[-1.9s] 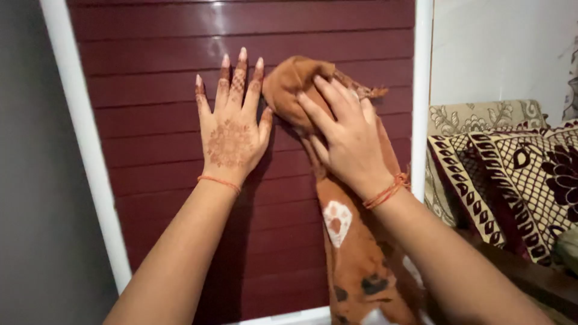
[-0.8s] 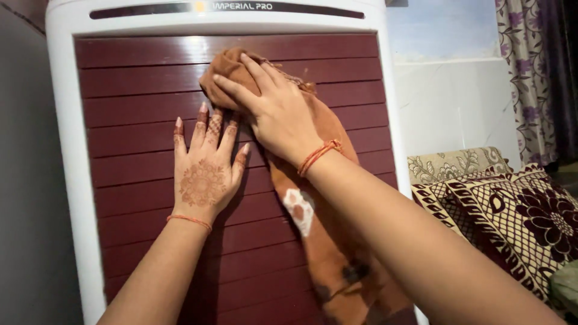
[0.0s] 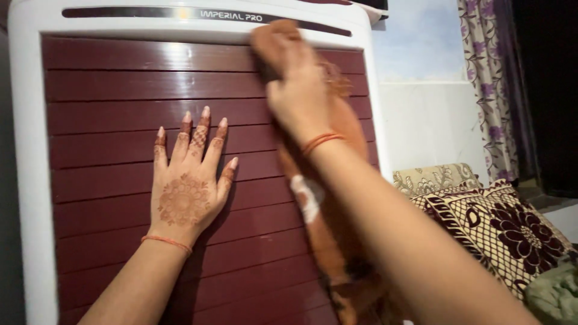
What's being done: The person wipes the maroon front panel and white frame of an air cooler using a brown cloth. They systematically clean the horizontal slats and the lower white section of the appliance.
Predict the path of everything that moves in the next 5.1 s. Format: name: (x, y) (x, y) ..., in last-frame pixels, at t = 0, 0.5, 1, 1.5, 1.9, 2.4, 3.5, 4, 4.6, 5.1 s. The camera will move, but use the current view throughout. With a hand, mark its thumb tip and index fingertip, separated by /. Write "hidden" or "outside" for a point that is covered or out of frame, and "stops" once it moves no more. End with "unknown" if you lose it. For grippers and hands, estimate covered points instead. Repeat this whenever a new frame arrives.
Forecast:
brown patterned cloth: (321, 190) (329, 177) (335, 184) (271, 186) (377, 180) (302, 132) (200, 209) (331, 211) (224, 278) (308, 241)
left hand: (234, 161)/(224, 119) (230, 164)/(222, 125) (227, 164)/(218, 124) (225, 162)/(215, 122) (174, 107)/(146, 65) (173, 119)/(149, 75) (84, 134)/(51, 88) (104, 136)/(72, 96) (143, 163)/(113, 118) (140, 159)/(111, 119)
right hand: (276, 84)/(281, 35) (319, 89)/(307, 50) (299, 67)/(318, 23) (248, 88)/(217, 51) (376, 68)/(394, 29) (235, 74)/(226, 24) (110, 97)/(76, 79) (337, 111)/(331, 77) (167, 173)/(142, 125) (311, 156)/(296, 120)

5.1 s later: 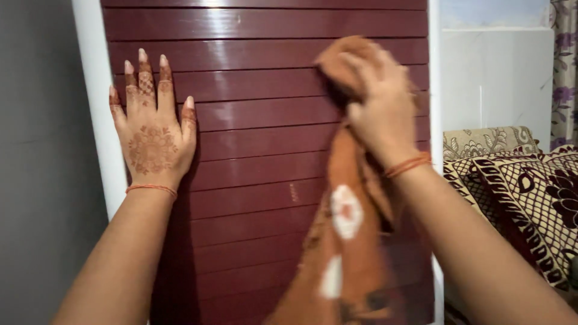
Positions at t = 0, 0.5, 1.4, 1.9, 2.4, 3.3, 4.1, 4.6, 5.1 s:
brown patterned cloth: (352, 190) (380, 196) (402, 185) (427, 137) (413, 153) (393, 253) (398, 282) (305, 182) (312, 188)
left hand: (190, 100)/(162, 57) (192, 101)/(164, 60) (189, 102)/(161, 59) (197, 100)/(165, 62) (275, 100)/(259, 57) (262, 108)/(246, 66) (267, 107)/(251, 63) (279, 124)/(277, 80) (321, 99)/(285, 63)
right hand: (360, 102)/(348, 60) (381, 115)/(395, 67) (420, 97)/(446, 52) outside/(431, 2) (407, 15)/outside (390, 167)/(417, 137) (410, 232)/(428, 206) (294, 60)/(321, 19) (297, 89)/(298, 59)

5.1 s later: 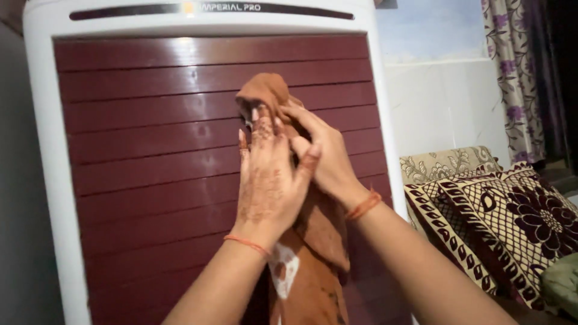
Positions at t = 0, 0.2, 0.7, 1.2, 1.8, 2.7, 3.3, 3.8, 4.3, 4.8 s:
brown patterned cloth: (312, 226) (332, 216) (296, 193) (309, 200) (228, 165) (96, 177) (94, 209) (92, 262) (106, 324) outside
left hand: (315, 144)/(278, 113) (334, 138)/(296, 108) (283, 136)/(288, 117) (300, 133)/(293, 94) (244, 76)/(231, 30) (75, 51)/(41, 9) (50, 77)/(26, 53) (50, 148)/(34, 132) (75, 231)/(54, 206) (84, 296)/(67, 264)
right hand: (290, 134)/(289, 107) (324, 124)/(315, 102) (357, 130)/(364, 118) (310, 111)/(315, 81) (289, 99)/(295, 66) (287, 105)/(290, 71) (290, 108)/(293, 75) (291, 109)/(294, 77) (285, 118)/(291, 90) (260, 158)/(265, 127)

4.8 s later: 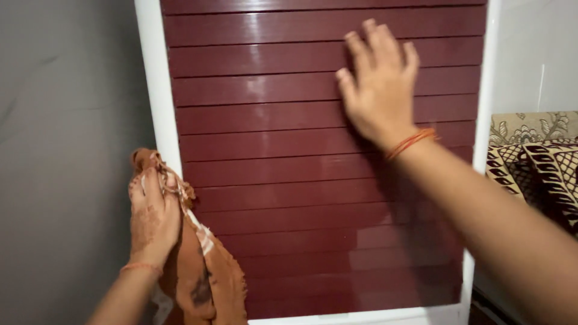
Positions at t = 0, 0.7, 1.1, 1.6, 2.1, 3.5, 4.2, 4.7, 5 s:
brown patterned cloth: (194, 253) (199, 282) (173, 264) (264, 190) (267, 166) (369, 171) (249, 201) (451, 218) (422, 206)
left hand: (170, 188)/(156, 161) (175, 234)/(158, 211) (164, 261)/(138, 236) (221, 102)/(245, 71) (207, 89)/(167, 47) (211, 90)/(171, 51) (150, 109)/(148, 70) (195, 154)/(188, 117) (201, 164)/(190, 129)
right hand: (339, 74)/(350, 36) (236, 213)/(220, 184) (245, 213)/(233, 183) (251, 96)/(274, 34) outside (370, 64)/(388, 5) (238, 132)/(215, 106) (465, 149)/(492, 103) (380, 179)/(383, 132)

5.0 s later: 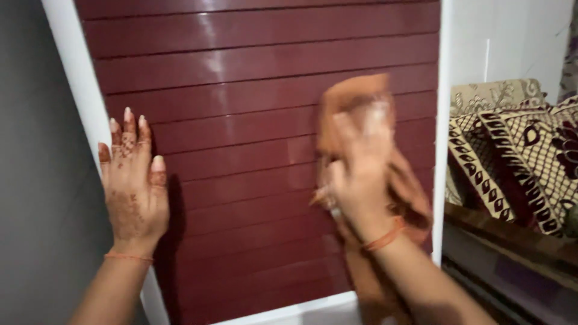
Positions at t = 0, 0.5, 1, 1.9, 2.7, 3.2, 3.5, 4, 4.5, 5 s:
brown patterned cloth: (379, 181) (226, 266) (335, 261) (230, 294) (396, 271) (315, 316) outside (138, 321) (239, 315) outside
left hand: (158, 157)/(142, 120) (157, 180)/(150, 140) (225, 229)/(203, 193) (203, 317)/(169, 277) (237, 304)/(201, 280) outside/(191, 312) outside outside outside/(265, 309) (208, 306)/(168, 299)
right hand: (341, 158)/(341, 112) (193, 269)/(172, 249) (332, 228)/(333, 208) outside/(201, 301) (378, 303)/(379, 271) outside outside (312, 316)/(332, 283) (317, 309)/(325, 280) (315, 313)/(321, 284)

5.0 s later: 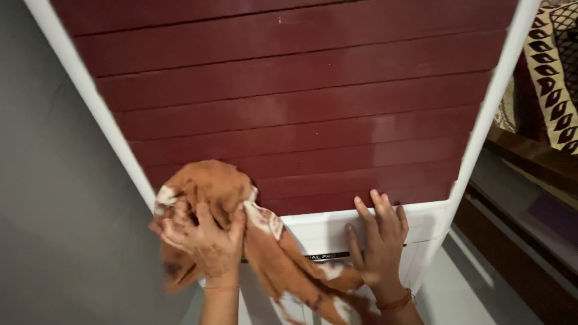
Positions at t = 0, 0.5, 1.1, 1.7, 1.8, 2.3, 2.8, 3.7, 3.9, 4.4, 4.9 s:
brown patterned cloth: (239, 226) (297, 207) (230, 244) (214, 239) (238, 246) (344, 237) (434, 205) (471, 125) (460, 141) (479, 123) (481, 89)
left hand: (244, 208)/(208, 199) (340, 220)/(330, 202) (215, 222)/(191, 203) (232, 240)/(197, 239) (257, 244)/(227, 241) (330, 263)/(334, 234) (316, 196)/(298, 161) (345, 187)/(334, 159) (347, 185)/(333, 156) (350, 173)/(340, 142) (355, 171)/(348, 137)
right hand: (349, 224)/(358, 199) (350, 224)/(361, 199) (351, 226)/(362, 200) (350, 224)/(360, 205) (345, 235)/(353, 218) (325, 273)/(345, 242) (452, 175)/(505, 158) (475, 104)/(561, 63) (459, 125)/(547, 87) (480, 78)/(570, 27) (498, 37)/outside

